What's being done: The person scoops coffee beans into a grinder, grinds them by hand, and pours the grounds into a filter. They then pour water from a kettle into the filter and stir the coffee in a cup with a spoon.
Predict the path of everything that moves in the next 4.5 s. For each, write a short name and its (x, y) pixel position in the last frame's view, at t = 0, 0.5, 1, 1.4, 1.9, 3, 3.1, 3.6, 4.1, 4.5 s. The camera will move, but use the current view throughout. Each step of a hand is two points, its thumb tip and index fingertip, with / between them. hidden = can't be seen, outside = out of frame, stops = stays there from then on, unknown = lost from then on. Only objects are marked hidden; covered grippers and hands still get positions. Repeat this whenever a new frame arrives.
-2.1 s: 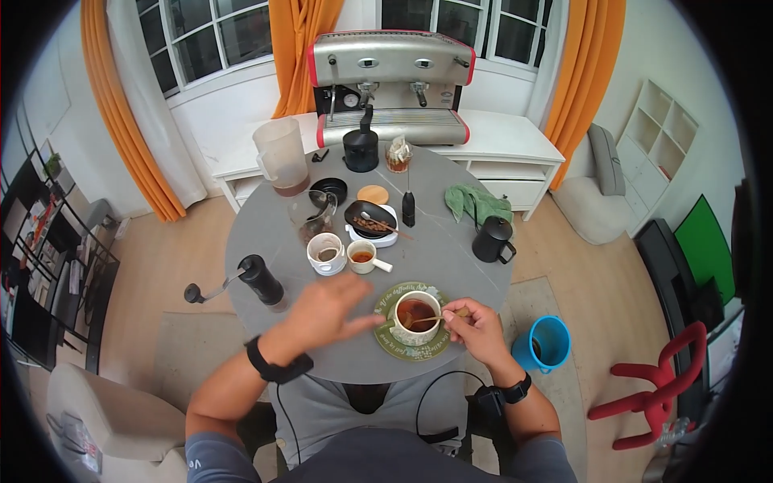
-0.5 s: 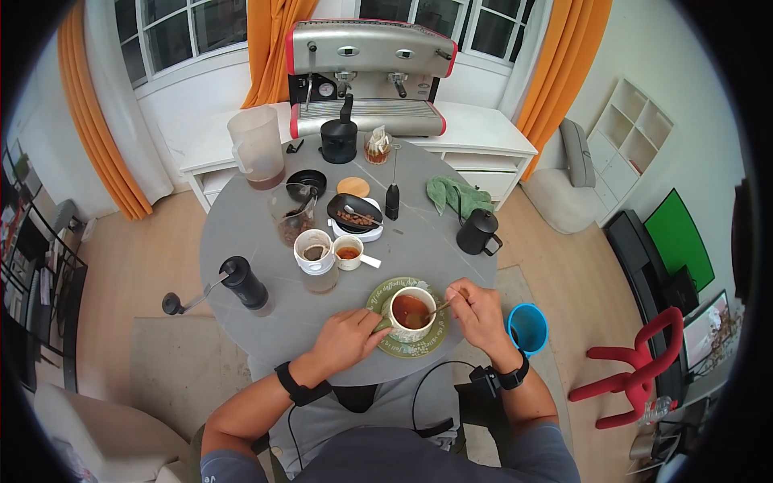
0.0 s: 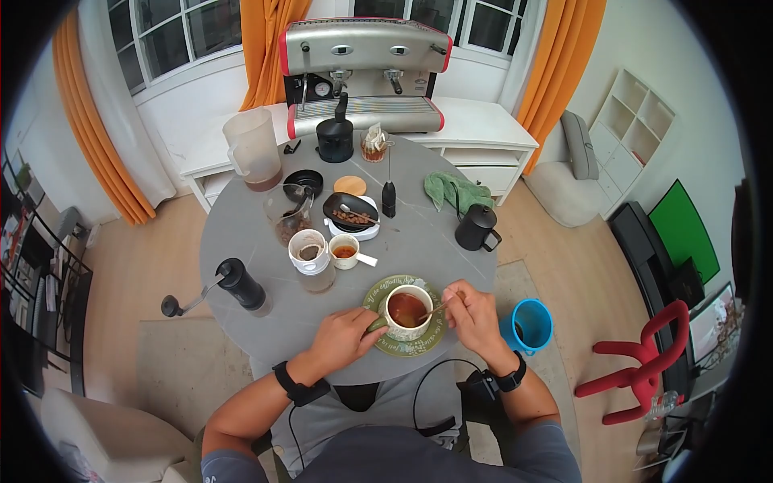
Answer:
gold spoon: (434, 310) (431, 311) (427, 309) (429, 311) (425, 307) (429, 302) (432, 312) (433, 309) (423, 296) (428, 287)
left hand: (386, 332)/(375, 323) (386, 331)/(374, 322) (385, 328)/(376, 333) (382, 320)/(382, 336) (383, 323)/(384, 336) (386, 318)/(375, 334) (386, 318)/(376, 335) (388, 318)/(376, 332) (384, 313)/(374, 330) (381, 303)/(369, 318)
right hand: (446, 293)/(444, 299) (444, 291)/(441, 298) (439, 293)/(435, 298) (441, 292)/(438, 295) (439, 292)/(435, 300) (449, 289)/(447, 292) (448, 294)/(445, 299) (442, 295)/(439, 300) (479, 275)/(458, 273) (478, 277)/(456, 272)

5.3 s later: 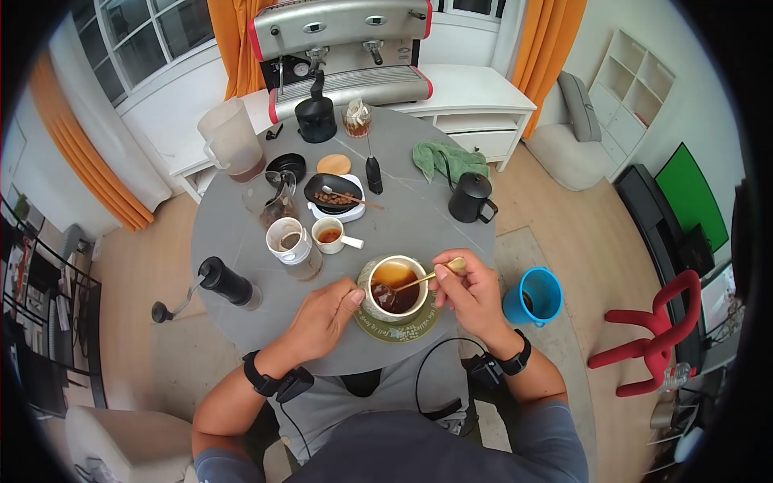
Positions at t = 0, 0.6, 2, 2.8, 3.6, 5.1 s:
green and white patterned cup: (396, 289) (390, 287) (397, 294) (399, 292) (414, 261) (419, 233)
green patterned saucer: (397, 319) (397, 319) (397, 319) (395, 302) (407, 274) (415, 241)
gold spoon: (420, 280) (421, 286) (437, 219) stops
left hand: (361, 292)/(350, 304) (353, 290)/(346, 304) (368, 290)/(360, 306) (312, 296)/(310, 313) (295, 321)/(295, 338) (299, 322)/(295, 339)
right hand: (438, 271)/(434, 263) (486, 254)/(457, 261) (463, 261)/(447, 267) (446, 285)/(441, 289) (448, 268)/(442, 274) (452, 243)/(447, 246)

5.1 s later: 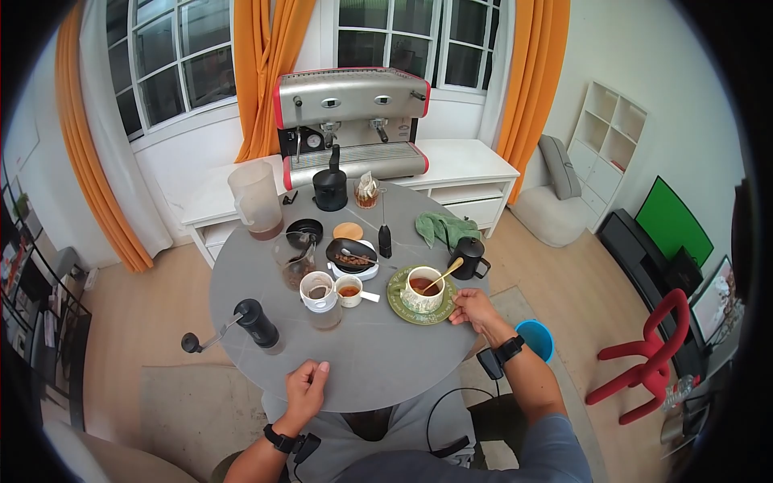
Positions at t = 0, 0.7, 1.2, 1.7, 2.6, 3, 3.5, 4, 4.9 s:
right hand: (453, 297)/(449, 300) (442, 330)/(438, 339) (440, 335)/(437, 346) (439, 336)/(436, 345) (437, 336)/(434, 343) (437, 336)/(433, 343) (439, 334)/(436, 345) (456, 320)/(445, 346) (452, 324)/(445, 347)

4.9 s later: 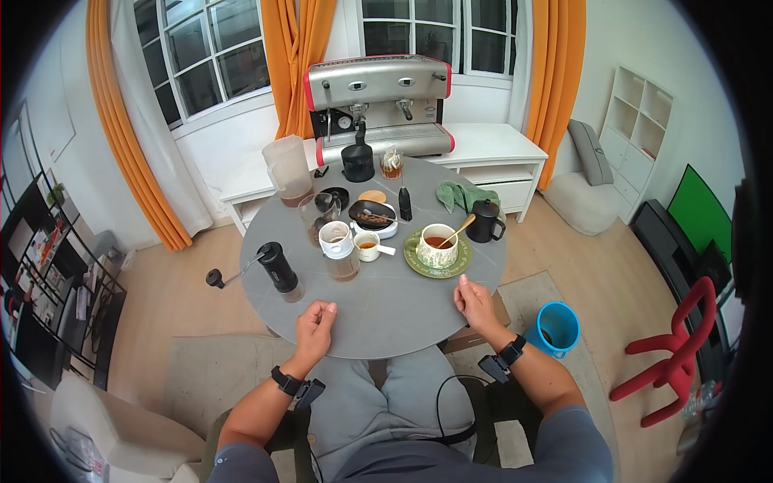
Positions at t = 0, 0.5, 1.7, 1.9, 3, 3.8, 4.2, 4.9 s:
black hand grinder body: (280, 270) (280, 270) (280, 270) (280, 270) (339, 291) (353, 279) stops
grinder lid with crank handle: (244, 267) (244, 267) (244, 267) (244, 267) (303, 284) (323, 282) (296, 295) (292, 293)
left hand: (333, 305)/(334, 316) (334, 305)/(334, 315) (313, 300)/(307, 303) (294, 294)/(273, 290) (356, 308)/(338, 291) (373, 338)/(364, 319) (371, 274)/(357, 252) (370, 273)/(353, 261)
right hand: (462, 276)/(457, 302) (462, 277)/(457, 302) (460, 282)/(457, 306) (459, 283)/(456, 305) (458, 283)/(455, 305) (446, 282)/(455, 300) (420, 232)/(430, 233) (400, 220)/(401, 213)

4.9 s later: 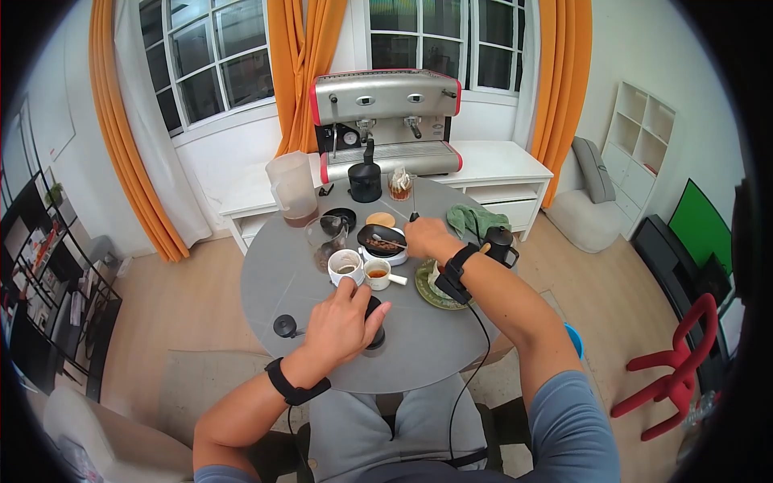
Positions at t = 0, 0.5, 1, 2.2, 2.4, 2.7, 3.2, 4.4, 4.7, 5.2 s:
grinder lid with crank handle: (302, 331) (301, 326) (332, 310) (320, 296) (324, 296) (332, 293) (323, 301) (302, 318) (303, 340) (303, 329)
thin metal bean spoon: (395, 243) (395, 238) (405, 230) (396, 299) (405, 279) (409, 224) (397, 237) stops
left hand: (386, 310)/(367, 296) (389, 316)/(365, 300) (380, 299)/(361, 291) (345, 278)/(340, 278) (349, 280)/(343, 278) (359, 282)/(350, 278) (361, 291)/(346, 281) (391, 323)/(372, 299) (393, 317)/(370, 302) (393, 329)/(371, 308)
right hand: (411, 248)/(412, 239) (413, 242)/(412, 238) (418, 227)/(419, 226) (426, 301)/(421, 294) (432, 273)/(424, 270) (423, 218)/(419, 220) (408, 243)/(408, 235) (403, 309)/(398, 293) (373, 356)/(373, 324) (353, 355)/(359, 329)

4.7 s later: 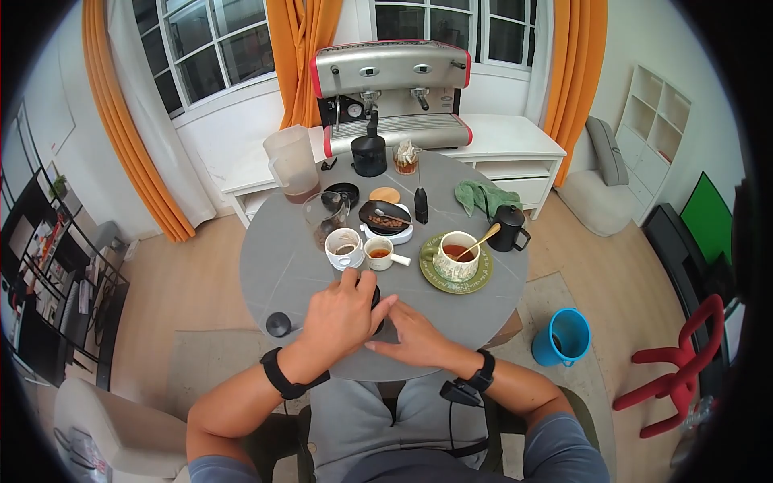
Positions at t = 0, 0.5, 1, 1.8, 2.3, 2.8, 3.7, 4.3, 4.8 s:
black hand grinder body: (377, 318) (376, 317) (377, 342) (388, 358) (384, 353) (379, 348) (382, 358) (387, 360) (383, 351)
grinder lid with crank handle: (296, 327) (296, 316) (277, 340) (303, 330) (285, 331) (273, 341) (288, 331) (287, 342) (276, 337)
left hand: (392, 303)/(368, 287) (391, 317)/(368, 294) (390, 340)/(372, 327) (406, 383)/(393, 364) (398, 357)/(385, 341) (393, 337)/(370, 328) (398, 364)/(391, 323) (393, 361)/(381, 340) (361, 319)/(360, 318)
right hand: (371, 343)/(372, 308) (351, 341)/(358, 313) (356, 388)/(346, 362) (381, 404)/(364, 389) (363, 394)/(347, 365) (355, 375)/(352, 347) (369, 391)/(351, 367) (373, 392)/(352, 359) (372, 376)/(351, 351)

